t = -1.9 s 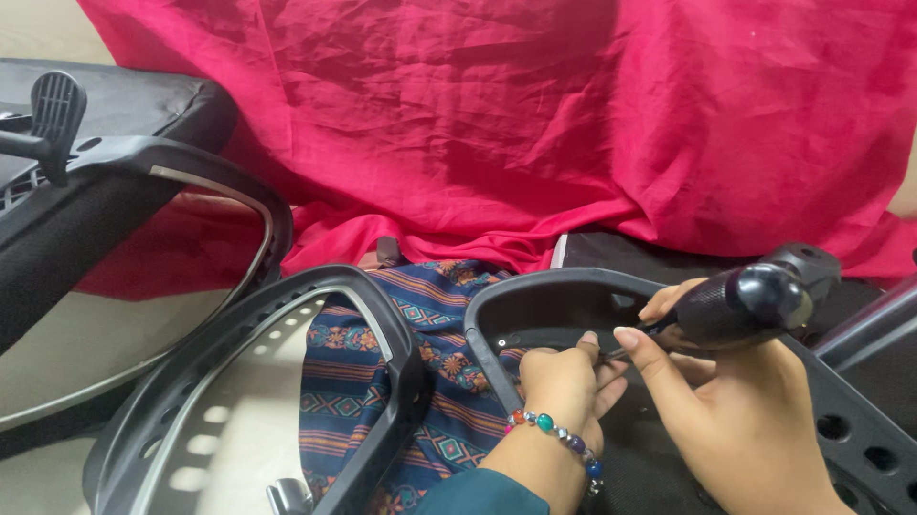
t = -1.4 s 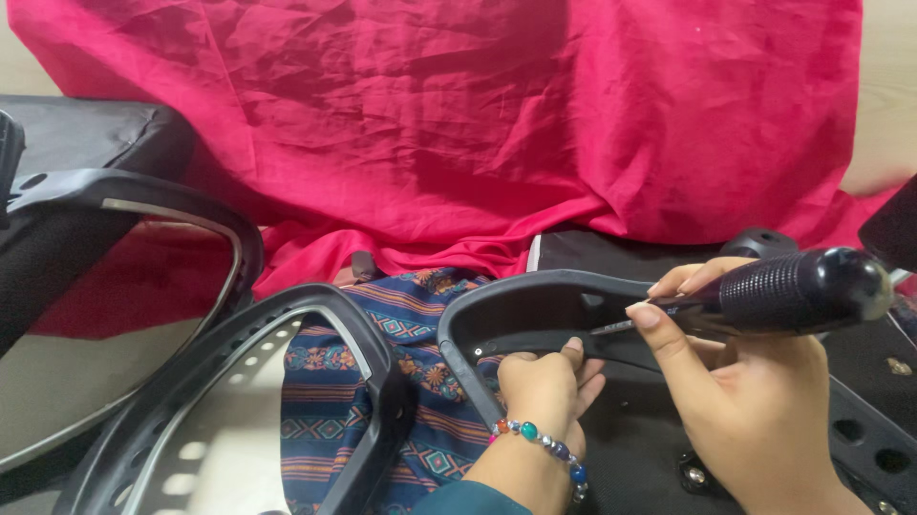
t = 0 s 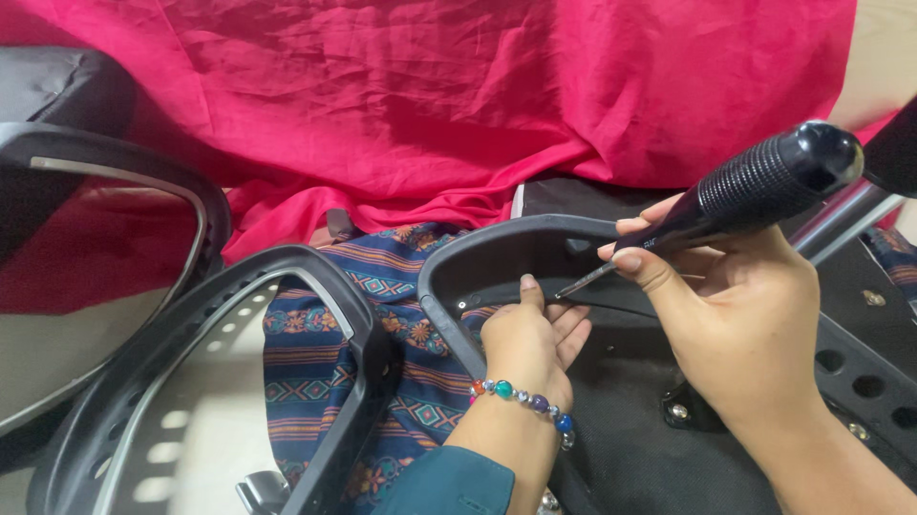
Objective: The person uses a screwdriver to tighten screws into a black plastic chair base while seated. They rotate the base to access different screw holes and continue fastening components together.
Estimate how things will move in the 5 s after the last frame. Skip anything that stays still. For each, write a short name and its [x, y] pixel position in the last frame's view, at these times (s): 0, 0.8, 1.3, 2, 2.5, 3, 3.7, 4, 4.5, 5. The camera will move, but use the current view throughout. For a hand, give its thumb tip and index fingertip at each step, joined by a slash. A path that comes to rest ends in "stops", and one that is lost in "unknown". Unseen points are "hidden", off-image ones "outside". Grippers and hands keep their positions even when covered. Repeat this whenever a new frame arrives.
black-handled screwdriver: [705, 210] [676, 216] [643, 215] [593, 209] [637, 202] [619, 233] [640, 223] [630, 207] [641, 207] [646, 198]
right hand: [629, 256]/[654, 217] [602, 275]/[607, 236] [582, 272]/[581, 256] [607, 243]/[557, 254] [663, 222]/[589, 233] [618, 240]/[578, 276] [673, 221]/[562, 241] [642, 234]/[580, 237] [623, 212]/[575, 257] [641, 253]/[591, 256]

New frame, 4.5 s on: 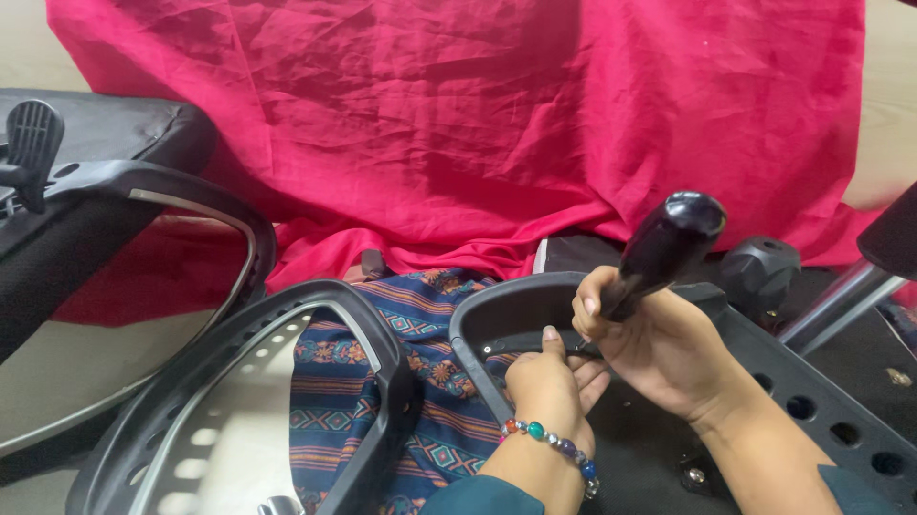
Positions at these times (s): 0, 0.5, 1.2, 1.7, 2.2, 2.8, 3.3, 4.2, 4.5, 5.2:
black-handled screwdriver: [649, 263] [653, 255] [644, 260] [680, 274] [646, 255] [649, 254] [641, 251] [641, 234] [633, 245] [673, 237]
right hand: [632, 266]/[589, 304] [647, 303]/[603, 304] [652, 286]/[599, 307] [678, 282]/[599, 279] [655, 281]/[593, 302] [657, 276]/[595, 298] [650, 290]/[588, 270] [654, 272]/[602, 277] [642, 261]/[589, 285] [683, 254]/[608, 287]

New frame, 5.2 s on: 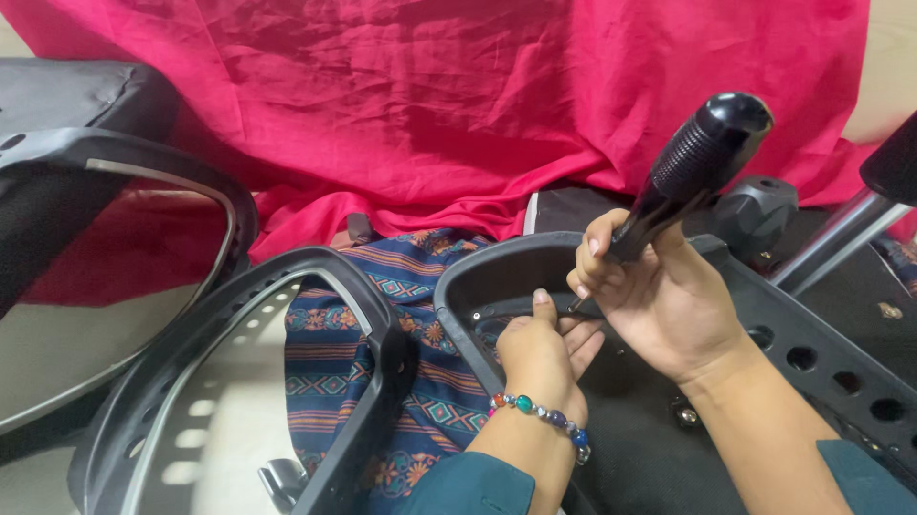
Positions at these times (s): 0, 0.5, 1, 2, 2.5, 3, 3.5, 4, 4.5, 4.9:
black-handled screwdriver: [671, 190] [797, 180] [615, 286] [595, 298] [663, 230] [724, 225] [708, 219] [689, 217] stops
left hand: [537, 293]/[559, 310] [539, 294]/[560, 314] [541, 295]/[565, 310] [549, 296]/[575, 315] [581, 300]/[584, 306] [575, 303]/[583, 309] [565, 301]/[578, 309] stops
right hand: [681, 208]/[601, 248] [748, 202]/[699, 230] [586, 312]/[592, 298] [577, 315]/[599, 306] [645, 282]/[627, 272] [643, 271]/[660, 234] [631, 266]/[647, 233] [615, 271]/[637, 237] stops

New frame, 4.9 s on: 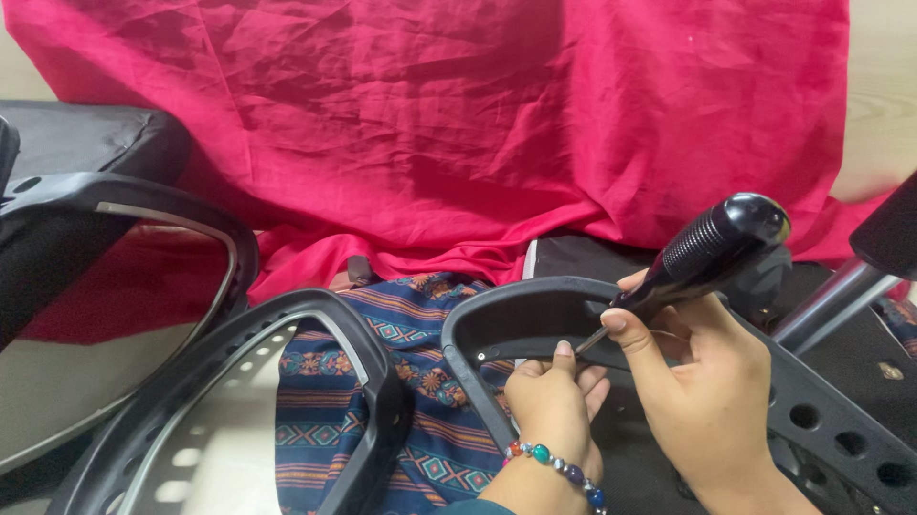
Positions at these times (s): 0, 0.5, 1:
black-handled screwdriver: [683, 269] [664, 267] [631, 277]
right hand: [609, 316]/[633, 287] [596, 316]/[620, 287] [590, 337]/[585, 315]

